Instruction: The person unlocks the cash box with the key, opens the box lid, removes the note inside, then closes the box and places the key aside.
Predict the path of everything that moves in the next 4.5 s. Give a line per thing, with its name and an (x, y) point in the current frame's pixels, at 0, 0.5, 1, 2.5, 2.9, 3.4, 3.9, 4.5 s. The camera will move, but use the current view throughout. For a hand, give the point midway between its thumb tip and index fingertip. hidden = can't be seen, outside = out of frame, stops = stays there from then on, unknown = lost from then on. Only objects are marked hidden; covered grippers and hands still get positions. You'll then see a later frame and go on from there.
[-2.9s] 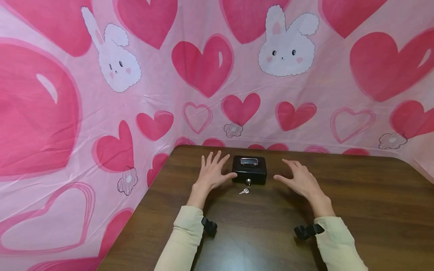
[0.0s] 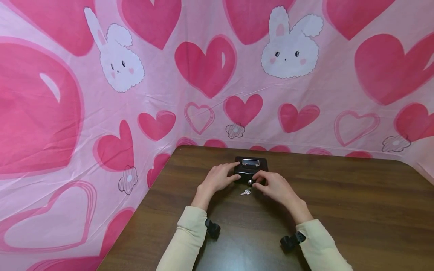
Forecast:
right hand: (254, 185) (252, 186) (250, 187) (251, 188) (252, 189) (253, 188) (261, 180) (269, 174)

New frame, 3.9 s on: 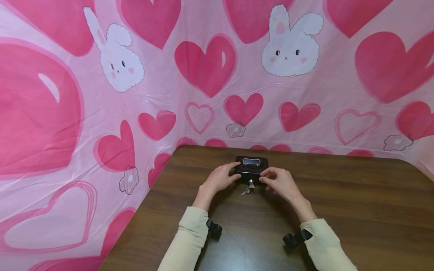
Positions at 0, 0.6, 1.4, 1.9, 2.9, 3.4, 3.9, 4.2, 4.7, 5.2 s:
right hand: (261, 180) (270, 174) (269, 174) (270, 176) (269, 175) (270, 176) (271, 176) (271, 174) (271, 171) (272, 169)

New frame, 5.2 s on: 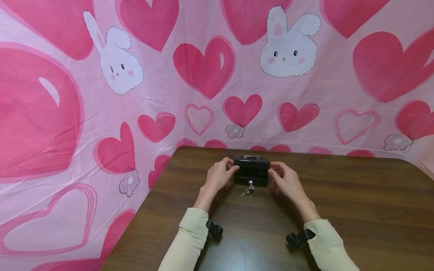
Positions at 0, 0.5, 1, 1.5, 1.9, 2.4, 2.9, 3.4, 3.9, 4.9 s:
left hand: (236, 166) (236, 163) (237, 162) (237, 161) (239, 160) (239, 156) (239, 154) (239, 153) (238, 159) (237, 172)
right hand: (271, 169) (270, 166) (269, 165) (268, 161) (269, 159) (268, 155) (268, 153) (268, 153) (268, 160) (265, 170)

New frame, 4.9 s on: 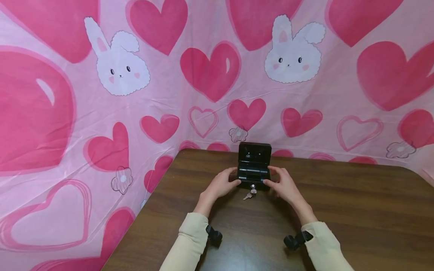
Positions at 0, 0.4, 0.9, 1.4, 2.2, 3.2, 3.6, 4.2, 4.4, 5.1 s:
black plastic coin tray: (254, 175) (254, 175) (254, 175) (254, 175) (252, 175) (252, 175) (253, 174) (259, 171) (261, 170) (271, 170)
right hand: (268, 174) (266, 176) (266, 177) (264, 178) (264, 178) (263, 178) (264, 177) (270, 175) (272, 175) (282, 176)

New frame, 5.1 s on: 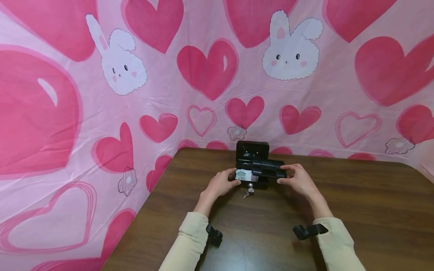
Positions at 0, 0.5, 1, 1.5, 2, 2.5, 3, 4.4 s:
black plastic coin tray: (269, 169) (276, 169) (282, 170) stops
right hand: (280, 175) (287, 176) (294, 178) (299, 179) (299, 180) (298, 180) (298, 178) (282, 169)

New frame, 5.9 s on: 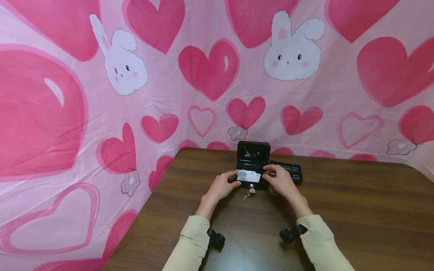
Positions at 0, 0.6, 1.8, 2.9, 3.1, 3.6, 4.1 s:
right hand: (265, 172) (259, 175) (255, 178) (254, 175) (254, 174) (256, 172) (261, 169)

